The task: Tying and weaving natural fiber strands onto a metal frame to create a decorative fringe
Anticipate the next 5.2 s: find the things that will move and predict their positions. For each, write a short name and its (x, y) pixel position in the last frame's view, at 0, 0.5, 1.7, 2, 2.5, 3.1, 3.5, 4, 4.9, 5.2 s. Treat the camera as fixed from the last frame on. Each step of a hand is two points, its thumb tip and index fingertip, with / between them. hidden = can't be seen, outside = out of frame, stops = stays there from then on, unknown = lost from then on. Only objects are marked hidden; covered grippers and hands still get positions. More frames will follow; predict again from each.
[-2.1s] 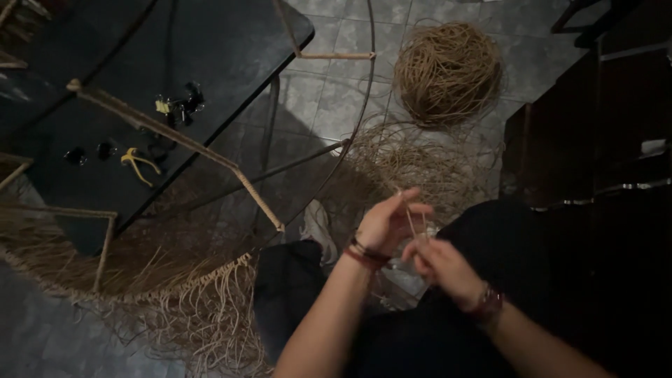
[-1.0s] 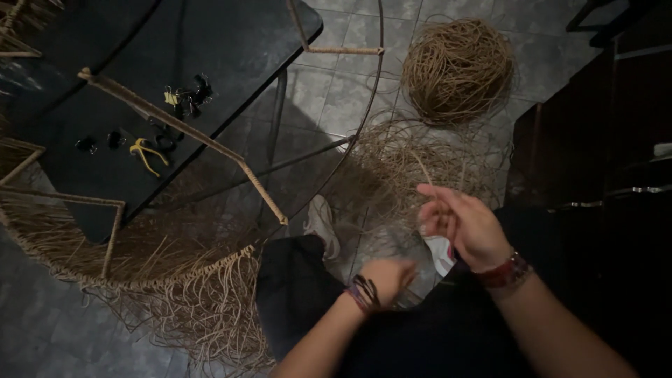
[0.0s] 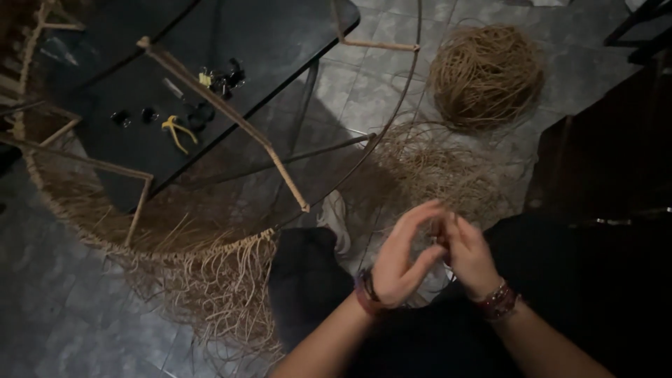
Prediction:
long tan fiber strand: (441, 236) (429, 225) (361, 263) (308, 329) (319, 252) (364, 255) (354, 250) (388, 254) (370, 240) (366, 246)
left hand: (435, 245)/(437, 220) (400, 212)/(421, 223) (259, 255)/(245, 238) (385, 306)/(355, 259) (291, 308)/(277, 303) (363, 268)/(351, 260) (313, 292)/(299, 288) (359, 269)/(358, 272) (312, 279)/(309, 282) (277, 275)/(279, 277)
right hand: (446, 218)/(436, 236) (449, 222)/(433, 232) (443, 248)/(453, 266) (387, 287)/(394, 284) (380, 237)/(389, 239) (372, 257)/(367, 246) (411, 240)/(416, 239) (417, 221)/(403, 219) (442, 232)/(443, 239) (462, 232)/(454, 234)

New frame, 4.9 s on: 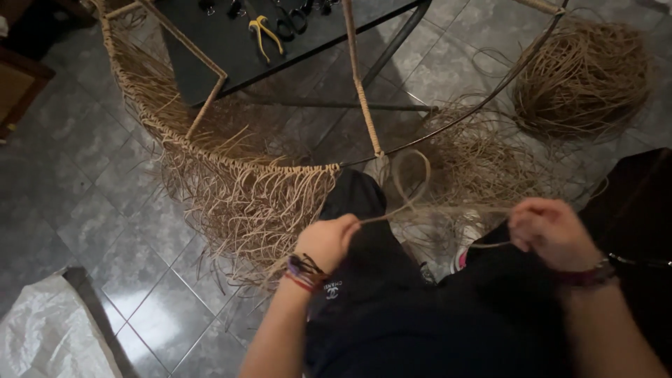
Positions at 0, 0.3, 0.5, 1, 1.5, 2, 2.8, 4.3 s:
long tan fiber strand: (430, 208) (421, 213) (420, 215) (406, 215) (394, 206) (360, 200) (378, 186) (388, 182)
left hand: (359, 228)/(353, 230) (326, 213)/(324, 217) (312, 208)/(314, 209) (301, 202)/(302, 201) (281, 208)/(284, 205) (340, 238)/(356, 221) (388, 202)/(388, 200) (393, 199)/(392, 190)
right hand: (513, 222)/(511, 229) (528, 229)/(516, 229) (534, 235)/(517, 239) (514, 242)/(515, 244) (503, 219)/(510, 220) (418, 190)/(408, 183) (379, 203)/(380, 181) (398, 188)/(399, 181)

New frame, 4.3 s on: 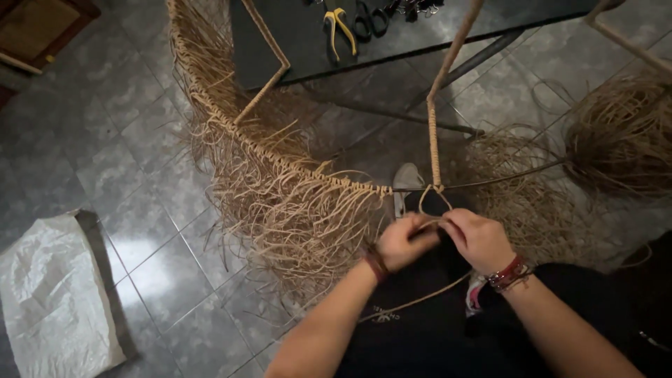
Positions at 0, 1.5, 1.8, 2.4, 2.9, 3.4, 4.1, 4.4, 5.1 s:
long tan fiber strand: (430, 215) (432, 241) (434, 239) (432, 243) (432, 246) (431, 239) (421, 249) (431, 250) (411, 223)
left hand: (432, 234)/(432, 223) (434, 272)/(433, 273) (449, 277)/(450, 284) (447, 318)/(433, 335) (441, 261)/(436, 280) (453, 303)/(449, 312) (422, 278)/(409, 271) (407, 250)/(401, 244) (393, 195)/(398, 198)
right hand: (441, 225)/(443, 217) (444, 224)/(437, 221) (444, 219)/(436, 218) (442, 223)/(433, 223) (441, 219)/(430, 216) (441, 223)/(429, 223) (442, 225)/(430, 228) (444, 226)/(433, 233) (422, 228)/(414, 227)

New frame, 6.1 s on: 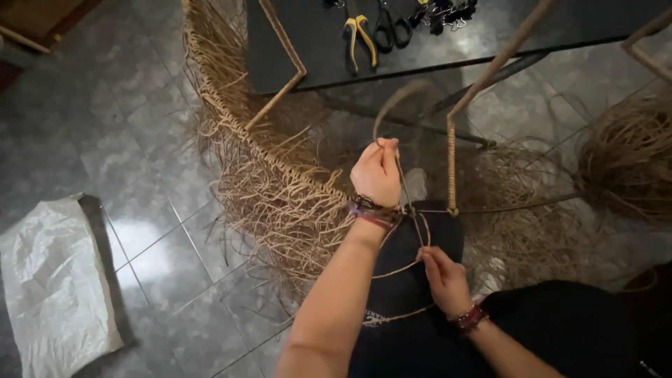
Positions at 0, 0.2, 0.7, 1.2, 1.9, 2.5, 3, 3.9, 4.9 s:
long tan fiber strand: (419, 233) (414, 249) (409, 262) (388, 240) (385, 248) (383, 239) (374, 259) (399, 269) (384, 251)
left hand: (390, 144)/(396, 145) (390, 214)/(404, 214) (381, 264)/(395, 269) (335, 275)/(335, 267) (343, 257)/(353, 253) (314, 259)/(315, 234) (315, 251)/(318, 249) (377, 246)/(367, 227) (300, 270)/(301, 278)
right hand: (427, 256)/(419, 261) (416, 270)/(407, 275) (394, 287)/(399, 279) (413, 227)/(399, 223) (352, 295)/(359, 289) (325, 256)/(335, 249) (390, 252)/(386, 241) (404, 214)/(397, 191) (375, 299)/(359, 260)

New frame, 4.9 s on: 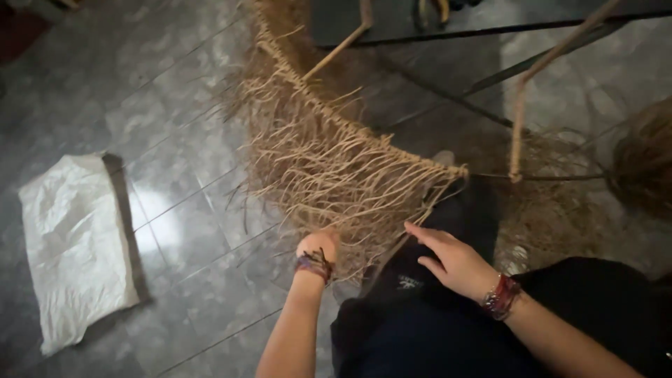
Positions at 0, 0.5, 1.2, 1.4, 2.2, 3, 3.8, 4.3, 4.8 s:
long tan fiber strand: (415, 226) (417, 202) (426, 240) stops
left hand: (332, 236)/(331, 244) (382, 225)/(385, 203) (297, 93)/(297, 89) (302, 93)/(301, 90) (314, 101)/(312, 103) (318, 107)/(316, 115) (326, 118)/(324, 126) (334, 123)/(330, 131) (343, 127)/(338, 135)
right hand: (418, 263)/(406, 222) (392, 232)/(379, 216) (383, 171)/(374, 141) (395, 174)/(390, 148) (421, 173)/(423, 163) (430, 170)/(431, 170) stops

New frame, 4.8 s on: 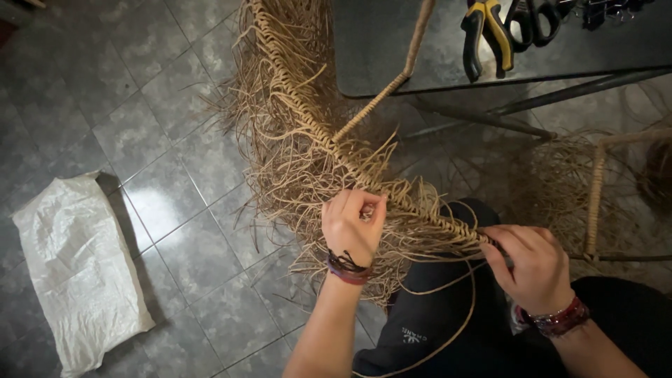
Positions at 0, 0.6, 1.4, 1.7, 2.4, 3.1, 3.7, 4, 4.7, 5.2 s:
left hand: (381, 195)/(378, 207) (385, 199)/(382, 210) (407, 210)/(402, 222) (419, 216)/(413, 226) (423, 219)/(419, 231) (447, 230)/(441, 239) (461, 233)/(455, 243) (465, 233)/(458, 244) (480, 239)/(471, 251) (490, 242)/(481, 250)
right hand: (484, 242)/(484, 233) (514, 251)/(510, 236) (512, 256)/(508, 236) (512, 257)/(508, 236) (510, 258)/(508, 236) (508, 258)/(509, 236) (508, 259)/(508, 236) (510, 259)/(510, 233) (505, 260)/(542, 220) (505, 258)/(541, 216)

